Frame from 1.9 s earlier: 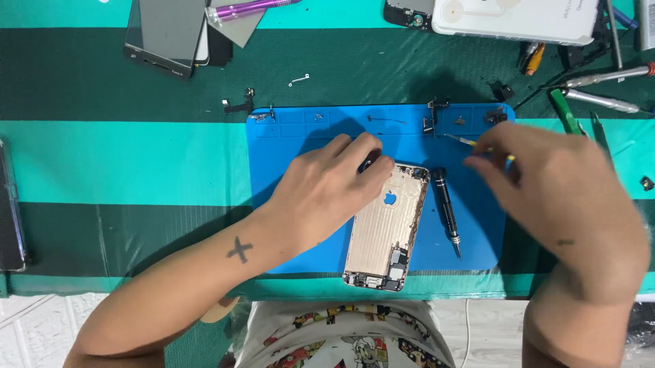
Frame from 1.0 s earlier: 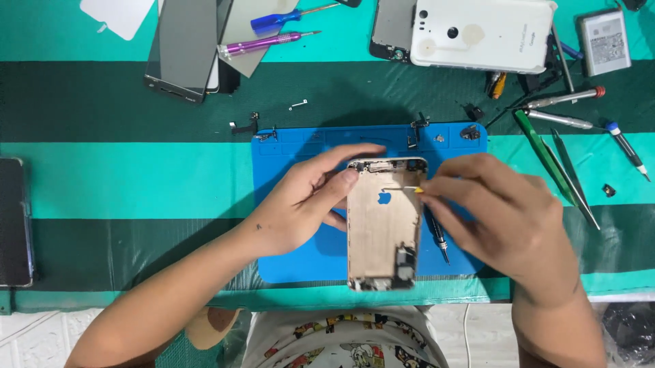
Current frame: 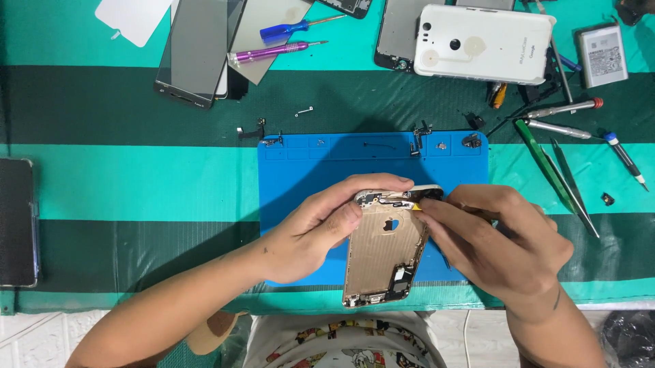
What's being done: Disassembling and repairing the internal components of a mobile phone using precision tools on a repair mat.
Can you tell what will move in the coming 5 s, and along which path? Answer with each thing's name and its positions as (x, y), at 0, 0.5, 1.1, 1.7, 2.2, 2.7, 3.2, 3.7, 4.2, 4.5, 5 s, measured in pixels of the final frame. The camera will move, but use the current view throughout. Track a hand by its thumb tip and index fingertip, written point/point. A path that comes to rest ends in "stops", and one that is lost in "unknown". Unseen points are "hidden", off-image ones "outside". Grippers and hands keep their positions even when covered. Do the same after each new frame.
gold phone rear housing: (388, 246) (390, 247) (389, 260) (400, 290) (401, 294) (402, 288) (402, 285) (402, 288) (403, 293) (405, 297) (404, 299)
yellow-handled blade tool: (416, 206) (424, 210) (453, 233) (439, 234) (441, 225) (439, 212) (437, 255) (439, 247) (422, 248) (421, 258) (460, 248)
left hand: (361, 207)/(402, 185) (362, 209)/(404, 187) (368, 208)/(405, 197) (371, 225)/(407, 206) (373, 228)/(415, 210) (370, 226)/(412, 205) (378, 234)/(412, 200) (379, 237)/(413, 204) (378, 240)/(414, 206) (380, 242)/(414, 207) (359, 238)/(409, 212)
right hand: (424, 211)/(426, 203) (420, 216)/(427, 204) (405, 224)/(416, 202) (404, 231)/(407, 219) (410, 225)/(417, 217) (407, 230)/(411, 221) (395, 232)/(401, 222) (401, 231)/(407, 219) (400, 233)/(402, 225) (398, 242)/(399, 231) (450, 248)/(445, 216)

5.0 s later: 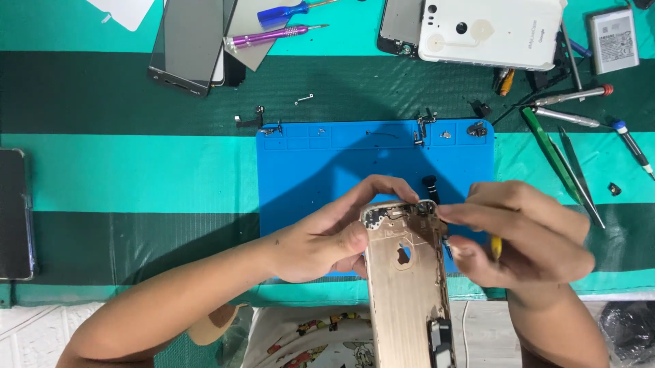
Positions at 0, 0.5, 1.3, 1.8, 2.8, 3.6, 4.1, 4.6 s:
gold phone rear housing: (408, 292) (402, 285) (402, 285) (408, 280) (402, 288) (400, 287) (400, 283) (394, 270)
yellow-handled blade tool: (496, 245) (491, 211) (467, 179) (472, 174) stops
black precision screwdriver: (433, 194) (433, 194) (433, 194) (439, 195) (394, 256) (390, 253) hidden (376, 273)
left hand: (362, 230)/(413, 203) (344, 221)/(402, 195) (339, 222)/(396, 197) (345, 230)/(410, 183) (358, 229)/(425, 193) (357, 228)/(423, 195) (361, 223)/(421, 188) (353, 199)/(415, 175)
right hand: (456, 240)/(450, 207) (473, 208)/(450, 188) (478, 198)/(485, 192) (437, 216)/(456, 212) (434, 296)/(424, 245) (427, 304)/(427, 283) (458, 354)/(422, 283) (408, 327)/(422, 250)

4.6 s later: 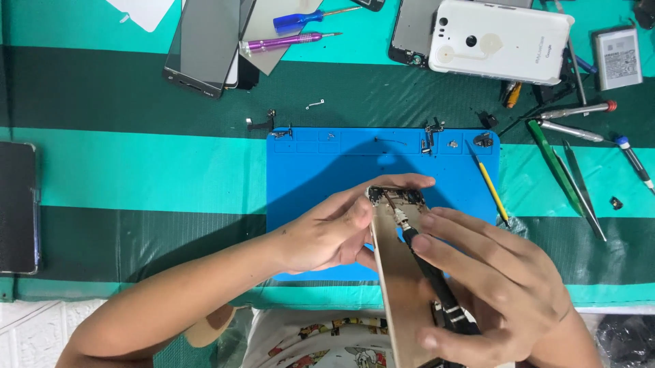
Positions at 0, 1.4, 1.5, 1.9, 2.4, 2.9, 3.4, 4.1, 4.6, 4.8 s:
gold phone rear housing: (405, 276) (401, 284) (402, 284) (403, 286) (405, 287) (405, 288) (405, 287) (398, 278) (403, 272) (427, 256)
black precision screwdriver: (432, 274) (407, 290) (405, 289) (409, 283) (412, 284) (413, 285) (411, 283) (399, 277) (410, 264) (447, 236)
left hand: (367, 204)/(426, 182) (373, 223)/(428, 190) (370, 223)/(428, 192) (372, 229)/(430, 194) (372, 228)/(430, 200) (374, 227)/(429, 198) (373, 227)/(430, 199) (368, 220)/(428, 196) (363, 207)/(422, 182) (371, 211)/(407, 140)
right hand: (419, 333)/(434, 257) (413, 326)/(437, 315) (429, 336)/(437, 319) (441, 345)/(430, 321) (440, 335)/(436, 324) (438, 332)/(437, 323) (435, 337)/(429, 323) (413, 330)/(416, 315) (434, 345)/(415, 324) (445, 249)/(471, 238)

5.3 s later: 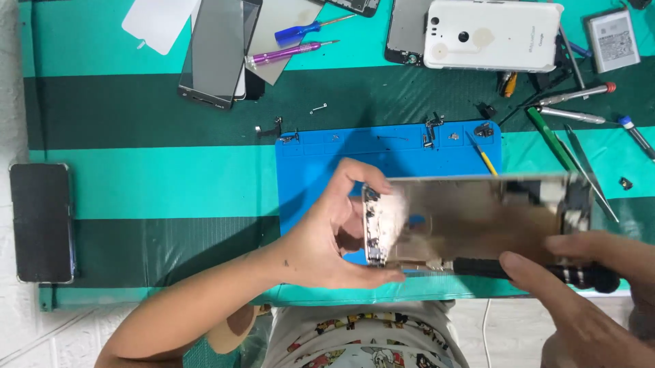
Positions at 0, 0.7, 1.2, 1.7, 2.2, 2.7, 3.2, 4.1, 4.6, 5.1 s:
gold phone rear housing: (472, 223) (445, 176) (419, 138) (318, 158) (309, 199) (309, 203) (317, 203) (321, 207) (337, 189) (329, 170)
black precision screwdriver: (501, 269) (497, 191) (576, 119) (465, 105) (409, 174) (390, 190) (386, 188) (385, 184) (376, 177) (389, 163)
left hand: (400, 279)/(386, 197) (338, 255)/(383, 141) (312, 236)/(402, 113) (320, 252)/(362, 116) (325, 290)/(365, 129) (319, 290)/(367, 134) (329, 277)/(373, 133) (330, 291)/(368, 143) (331, 285)/(370, 131) (331, 265)/(356, 121)
right hand: (572, 332)/(511, 270) (534, 209)/(538, 195) outside/(646, 152) (461, 121)/(488, 8) (393, 203)/(410, 136) (393, 213)/(400, 166) (397, 216)/(399, 168) (399, 205)/(399, 160) (372, 209)/(374, 152) (400, 176)/(371, 137)

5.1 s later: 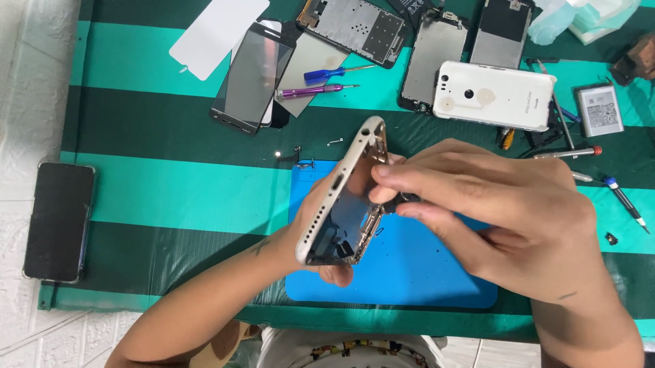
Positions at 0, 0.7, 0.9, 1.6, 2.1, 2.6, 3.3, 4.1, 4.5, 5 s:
gold phone rear housing: (345, 198) (348, 177) (344, 169) (337, 158) (334, 154) (334, 152) (335, 150) (345, 149) (342, 122) (237, 215)
black precision screwdriver: (402, 198) (397, 187) (402, 180) (410, 171) (409, 161) (406, 165) (402, 164) (412, 157) (437, 159) (423, 180)
small black antenna cable with connector: (378, 231) hidden hidden (383, 219) (382, 217) (383, 213) (384, 213) (371, 218) (364, 220) (364, 220)
left hand: (339, 285)/(373, 159) (343, 250)/(359, 160) (339, 237)/(358, 159) (306, 175)/(325, 147) (315, 165)/(337, 147) (334, 165)/(368, 152) (327, 218)/(367, 149) (331, 216)/(383, 131) (321, 184)/(381, 134) (219, 219)/(235, 214)
right hand: (411, 211)/(389, 176) (401, 198)/(380, 166) (393, 205)/(382, 158) (400, 185)/(387, 150) (401, 173)/(396, 132) (416, 160)/(393, 127) (414, 157)/(390, 132) (426, 147)/(415, 110) (452, 143)/(447, 99) (451, 169)/(449, 141)

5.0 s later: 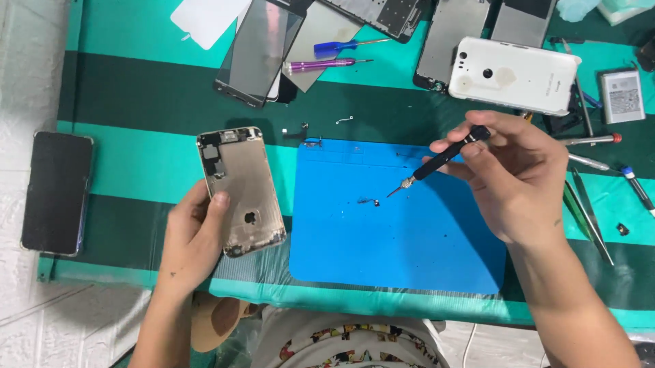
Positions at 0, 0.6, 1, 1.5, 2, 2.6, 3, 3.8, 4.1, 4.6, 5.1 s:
gold phone rear housing: (243, 191) (256, 171) stops
black precision screwdriver: (438, 162) (448, 165) (454, 162) (466, 154) (468, 153) (468, 153) (465, 154) (474, 154) stops
small black antenna cable with connector: (370, 201) (370, 201) (375, 202) (363, 173) (357, 158) stops
left hand: (223, 195)/(239, 192) (386, 221)/(381, 195) (368, 209)/(371, 200) (358, 175)/(352, 175) (352, 160)/(352, 155) (346, 159)/(350, 148) (330, 149)/(330, 145) (349, 146)/(334, 155) (347, 153)/(338, 156) (346, 149)/(337, 150) (345, 160)/(334, 160)
right hand: (468, 150)/(469, 120) (481, 153)/(485, 122) (486, 153)/(492, 121) (500, 144)/(507, 114) stops

